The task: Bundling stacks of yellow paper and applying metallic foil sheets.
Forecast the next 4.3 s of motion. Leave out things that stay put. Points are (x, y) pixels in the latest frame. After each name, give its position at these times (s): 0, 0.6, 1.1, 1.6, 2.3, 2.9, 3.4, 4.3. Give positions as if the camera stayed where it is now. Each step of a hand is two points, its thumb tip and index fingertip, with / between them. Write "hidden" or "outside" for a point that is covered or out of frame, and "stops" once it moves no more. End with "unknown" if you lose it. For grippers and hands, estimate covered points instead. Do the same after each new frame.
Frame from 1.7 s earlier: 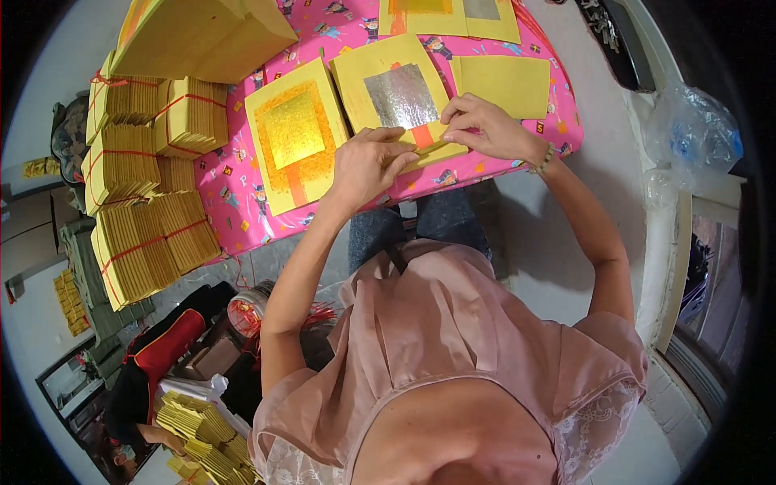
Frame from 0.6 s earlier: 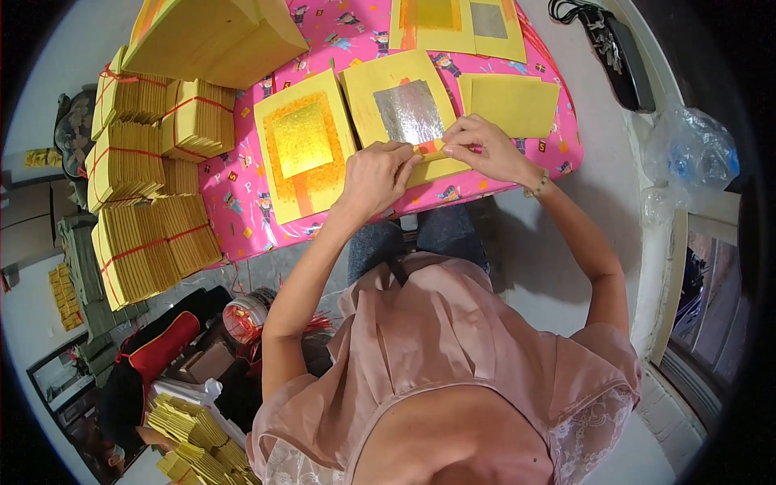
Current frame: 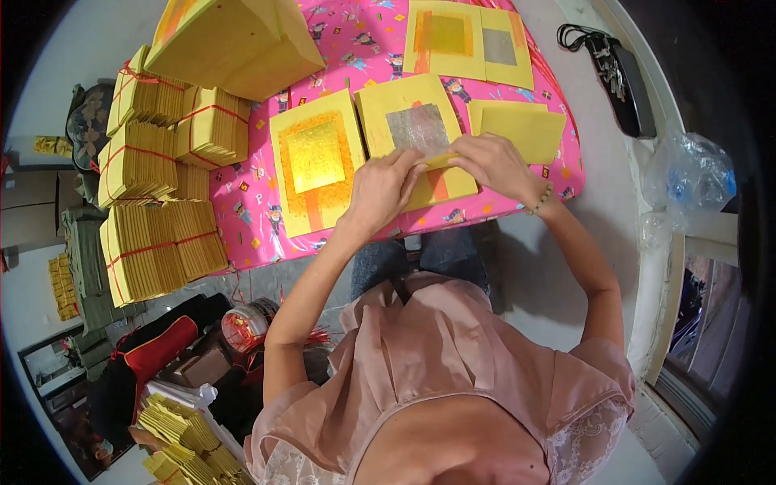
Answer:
yellow paper sheets with silver foil: (412, 126) (410, 102) (409, 104) (408, 105) (407, 110) (405, 105) (404, 106) (401, 97)
left hand: (417, 172)/(418, 158) (438, 157)/(424, 105) (439, 159)/(420, 107) (441, 161)/(420, 110) (442, 168)/(417, 122) (441, 172)/(417, 124) (433, 175)/(398, 132) (387, 123)/(391, 112)
right hand: (456, 162)/(457, 150) (422, 80)/(425, 71) (407, 85)/(409, 78) (404, 90)/(402, 80) (401, 96)/(394, 84) (442, 148)/(434, 128) (440, 150)/(437, 126) (422, 106)/(428, 95)

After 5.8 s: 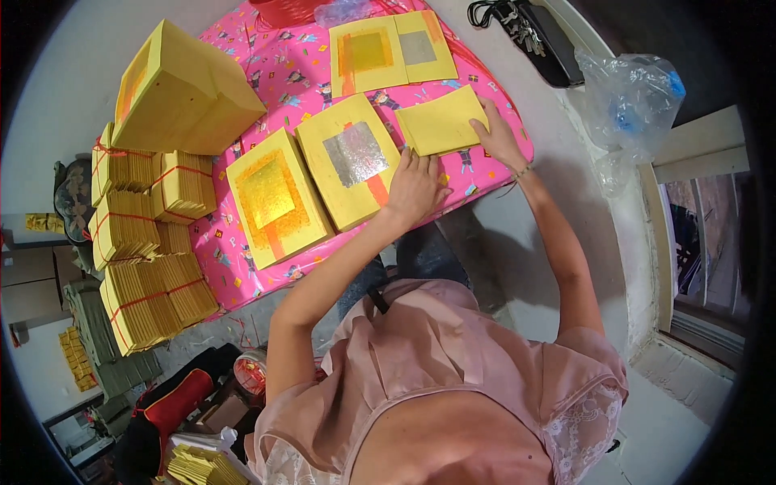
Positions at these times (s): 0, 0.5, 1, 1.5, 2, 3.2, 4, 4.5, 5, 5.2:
yellow paper sheets with silver foil: (353, 158) (353, 158) (353, 158) (353, 158) (353, 158) (349, 158) (349, 157) (349, 156) (342, 150) (330, 138)
left hand: (449, 187)/(432, 152) (443, 181)/(443, 149) (437, 162)/(439, 146) (437, 164)/(437, 149) (462, 185)/(442, 148) (376, 212)/(369, 191) (372, 202)/(370, 195) (372, 200)/(370, 193) (363, 188)/(360, 177) (351, 178)/(346, 148)
right hand: (471, 120)/(477, 97) (473, 122)/(481, 105) (471, 122)/(481, 116) (470, 122)/(482, 116) unknown

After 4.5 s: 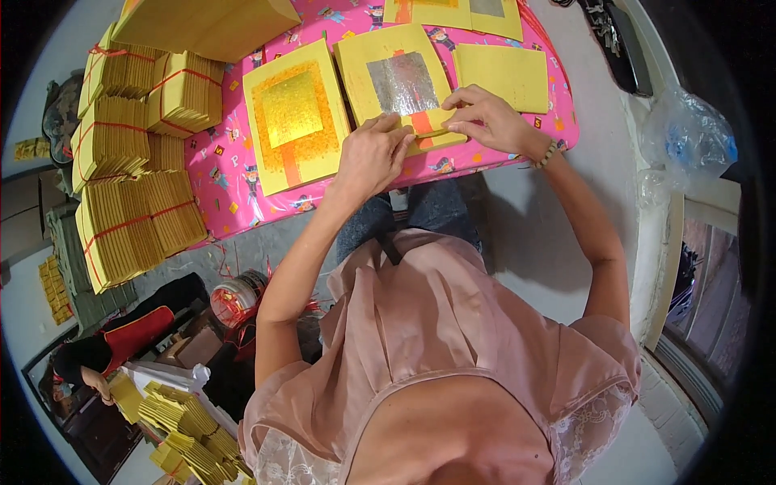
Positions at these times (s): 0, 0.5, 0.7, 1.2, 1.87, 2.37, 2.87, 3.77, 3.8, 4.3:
yellow paper sheets with silver foil: (400, 85) (397, 77) (391, 61) (391, 54) (390, 58) (385, 51) (387, 54) (386, 52) (386, 52) (397, 17)
left hand: (409, 139)/(406, 131) (404, 124)/(401, 111) (397, 109)/(404, 75) (419, 108)/(403, 56) (420, 114)/(402, 63) (423, 120)/(402, 65) (424, 126)/(393, 68) (394, 104)/(376, 85) (389, 98)/(375, 82) (378, 50)/(390, 29)

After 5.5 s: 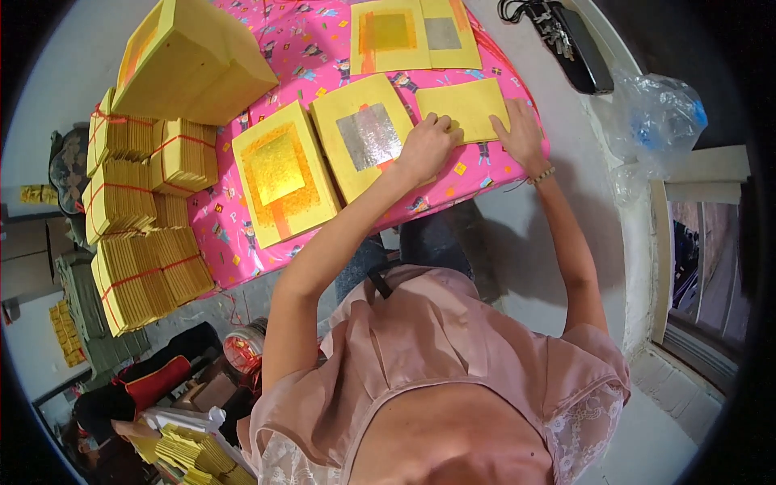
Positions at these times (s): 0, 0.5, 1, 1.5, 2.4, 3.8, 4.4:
yellow paper sheets with silver foil: (367, 138) (367, 138) (364, 138) (364, 140) (365, 138) (352, 110) (363, 106)
left hand: (448, 144)/(454, 136) (387, 171)/(387, 152) (383, 199)/(378, 171) (382, 199)/(374, 174) (382, 198)/(374, 175) (381, 157)/(377, 121) unknown
right hand: (493, 118)/(503, 103) (456, 141)/(453, 116) (429, 179)/(424, 167) (422, 169)/(424, 163) unknown

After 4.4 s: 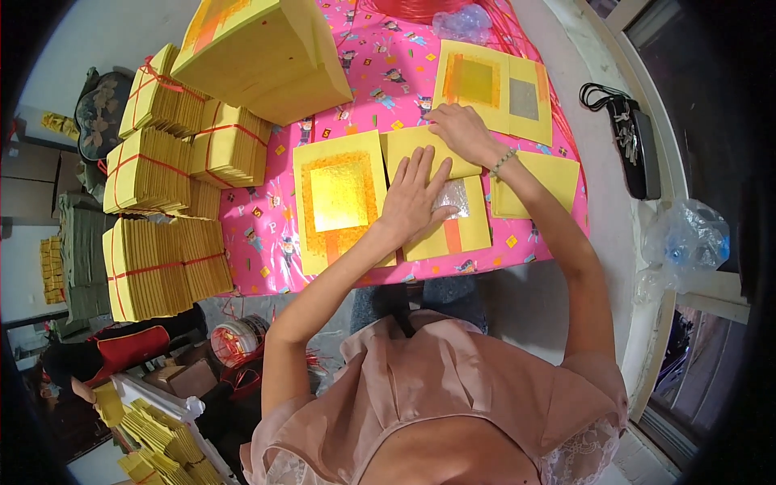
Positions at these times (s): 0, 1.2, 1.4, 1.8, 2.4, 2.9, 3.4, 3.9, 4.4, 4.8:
yellow paper sheets with silver foil: (434, 153) (431, 151) (430, 153) (431, 154) (428, 153) (427, 143) (461, 136) (529, 182) stops
right hand: (434, 130)/(429, 119) (459, 198)/(458, 173) (456, 197)/(453, 170) (453, 199)/(441, 172) (454, 191)/(441, 165) (443, 167)/(452, 166) (507, 171)/(519, 146) (555, 192)/(566, 179) (552, 195)/(563, 182) (531, 197)/(536, 167)

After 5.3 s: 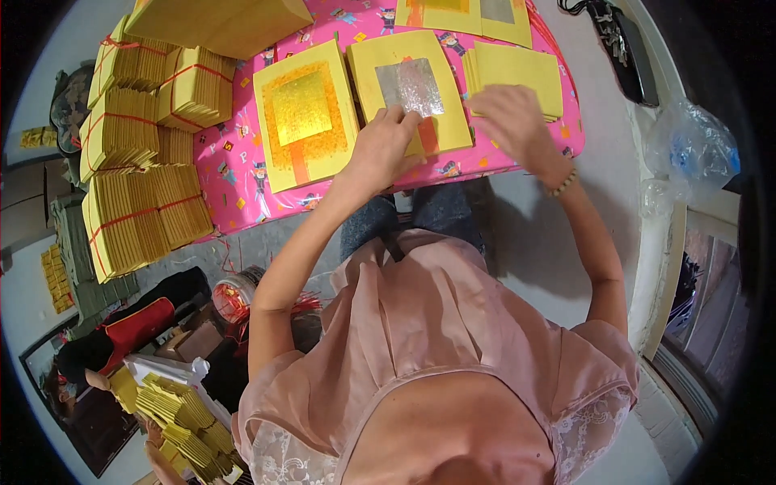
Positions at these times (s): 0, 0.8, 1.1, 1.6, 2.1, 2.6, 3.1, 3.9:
yellow paper sheets with silver foil: (407, 93) (405, 92) (406, 91) (402, 81) (398, 55) stops
left hand: (421, 157)/(420, 121) (415, 157)/(409, 131) (414, 157)/(408, 132) (410, 135)/(406, 126) (425, 115)/(428, 73) (428, 107)/(420, 61) (428, 108)/(418, 64) (430, 124)/(417, 69)
right hand: (486, 116)/(480, 92) (453, 138)/(456, 132) (452, 135)/(454, 131) (451, 130)/(451, 120) (426, 40)/(428, 35) (401, 36)/(400, 32) (398, 45)/(394, 40) (430, 113)/(427, 77)

